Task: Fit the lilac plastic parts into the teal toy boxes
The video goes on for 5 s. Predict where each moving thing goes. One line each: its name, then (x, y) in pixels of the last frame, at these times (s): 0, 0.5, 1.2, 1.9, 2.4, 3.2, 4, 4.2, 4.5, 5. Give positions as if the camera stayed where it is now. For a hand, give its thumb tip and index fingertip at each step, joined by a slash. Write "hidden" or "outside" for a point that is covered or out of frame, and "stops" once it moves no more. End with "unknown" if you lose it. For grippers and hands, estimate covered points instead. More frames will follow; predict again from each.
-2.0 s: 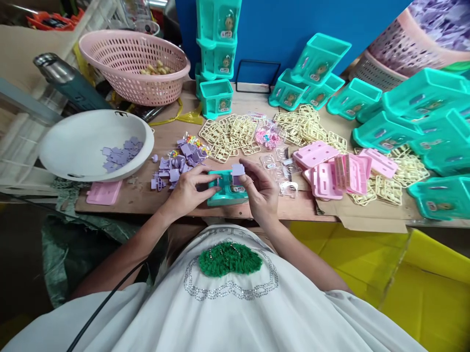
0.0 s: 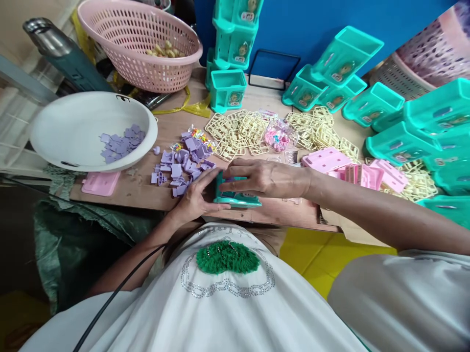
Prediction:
teal toy box: (236, 191) (237, 191) (236, 193) (236, 193) (236, 191) (236, 188) (240, 185) (244, 195) (245, 199) (244, 201)
lilac plastic part: hidden hidden hidden hidden (228, 185) (230, 180) (231, 182) (234, 198) (234, 205) (233, 203)
left hand: (228, 208)/(223, 169) (229, 209)/(225, 175) (230, 209)/(224, 177) (228, 209)/(224, 171) (229, 208)/(225, 170) (230, 205)/(224, 168) (234, 207)/(219, 166) (230, 203)/(225, 173) (233, 208)/(230, 180) (229, 203)/(228, 187)
right hand: (235, 193)/(218, 194) (230, 188)/(225, 198) (225, 190)/(227, 203) unknown

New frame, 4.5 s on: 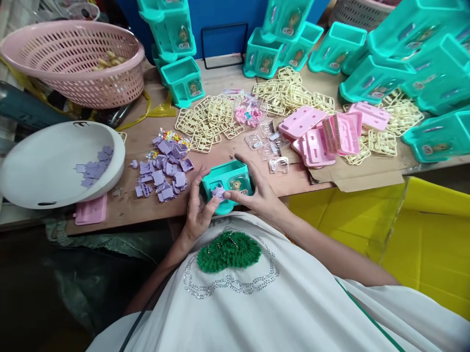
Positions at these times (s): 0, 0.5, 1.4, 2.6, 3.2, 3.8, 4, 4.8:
teal toy box: (228, 185) (227, 187) (220, 174) (222, 165) (220, 165) (215, 164) (212, 163) (216, 162)
lilac plastic part: (218, 194) (218, 192) (224, 182) (225, 179) (221, 178) (209, 179) (208, 174) (210, 172)
left hand: (217, 197)/(209, 171) (213, 193)/(210, 178) (216, 186)/(209, 183) (217, 183)/(221, 174) (216, 183)/(219, 180) (207, 184)/(209, 181) (205, 182)/(207, 180) (208, 180)/(207, 175)
right hand: (222, 195)/(233, 154) (220, 194)/(235, 159) (225, 195)/(233, 154) (226, 187)/(224, 173) (225, 184)/(220, 175) (216, 186)/(208, 178) (214, 184)/(210, 170) (217, 179)/(213, 167)

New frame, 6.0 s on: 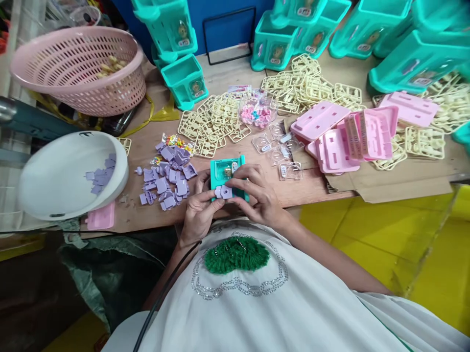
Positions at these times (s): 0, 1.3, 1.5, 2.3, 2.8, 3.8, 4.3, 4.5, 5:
teal toy box: (228, 179) (235, 197) (234, 191) (234, 183) (239, 177) (234, 173) stops
lilac plastic part: (223, 193) (226, 196) (225, 190) (233, 195) (233, 190) (230, 187) stops
left hand: (227, 197)/(227, 191) (226, 198)/(231, 196) (224, 192)/(228, 188) (228, 196)/(227, 191) (230, 196)/(228, 191) (229, 193)/(228, 187) (234, 190)/(234, 190) stops
right hand: (229, 201)/(223, 186) (236, 202)/(229, 189) (241, 198)/(232, 186) (246, 194)/(237, 197) (242, 202)/(244, 198) (240, 196)/(233, 187) (234, 194)/(233, 184) stops

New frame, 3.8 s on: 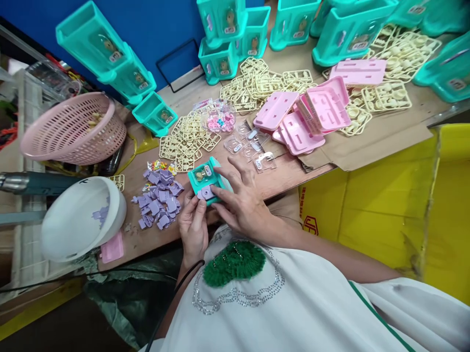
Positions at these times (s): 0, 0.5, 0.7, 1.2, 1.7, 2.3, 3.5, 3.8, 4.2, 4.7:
teal toy box: (206, 181) (204, 179) (205, 180) (206, 181) (208, 186) (205, 186) (198, 193) (198, 189) (201, 189) (203, 190)
lilac plastic part: (206, 194) (206, 192) (206, 194) (207, 193) (209, 195) (210, 194) (204, 203) (205, 197) stops
left hand: (205, 200)/(205, 194) (207, 196)/(210, 195) (207, 197)/(211, 195) (207, 197)/(212, 194) (202, 201)/(210, 199) (208, 199)/(209, 196) (200, 207)/(202, 206) (197, 203)/(197, 203) (197, 203)/(198, 196) (200, 201)/(204, 189)
right hand: (217, 200)/(209, 193) (211, 199)/(208, 191) (213, 198)/(210, 191) (214, 199)/(210, 192) (220, 194)/(211, 193) (215, 186)/(204, 190) (214, 207)/(191, 197) (219, 208)/(182, 169) (216, 214)/(186, 172) (215, 213)/(187, 173)

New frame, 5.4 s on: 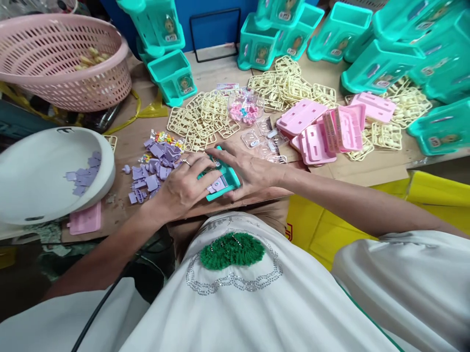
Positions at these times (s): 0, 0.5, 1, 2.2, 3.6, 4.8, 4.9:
teal toy box: (220, 176) (218, 176) (218, 175) (212, 171) (215, 171) (218, 173) (214, 172)
lilac plastic part: (217, 185) (217, 184) (217, 183) (208, 180) (215, 177) (242, 141) (243, 149)
left hand: (213, 184)/(222, 175) (207, 185)/(223, 176) (208, 183)/(219, 178) (210, 188)/(203, 179) (212, 186)/(213, 185) (210, 184)/(210, 166) (204, 179)/(204, 165)
right hand: (224, 203)/(204, 153) (222, 202)/(204, 151) (221, 205)/(204, 152) (213, 199)/(205, 149) (222, 169)/(210, 169) (243, 140)/(239, 136) (239, 149)/(242, 146)

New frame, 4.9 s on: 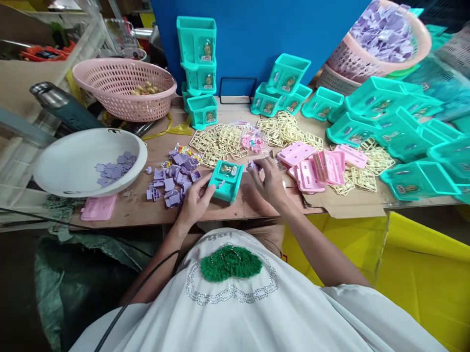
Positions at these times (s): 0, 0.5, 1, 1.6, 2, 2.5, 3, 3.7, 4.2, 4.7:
lilac plastic part: (253, 167) (256, 181) (254, 183) (253, 185) (252, 186) (256, 183) (261, 188) (261, 187) (225, 176) (222, 176)
left hand: (218, 185)/(218, 175) (219, 181)/(209, 174) (226, 192)/(219, 177) (226, 192)/(220, 178) (226, 192)/(227, 177) (226, 197)/(213, 169) (220, 188)/(211, 161) (230, 179)/(224, 175) (227, 195)/(218, 164) (226, 196)/(218, 165)
right hand: (249, 166)/(250, 166) (246, 187)/(245, 176) (224, 184)/(228, 187) (224, 182)/(227, 189) (237, 170)/(242, 174) (254, 188)/(252, 185) (256, 191)/(254, 183) (257, 189)/(253, 184) (225, 180)/(219, 169) (218, 180)/(213, 174)

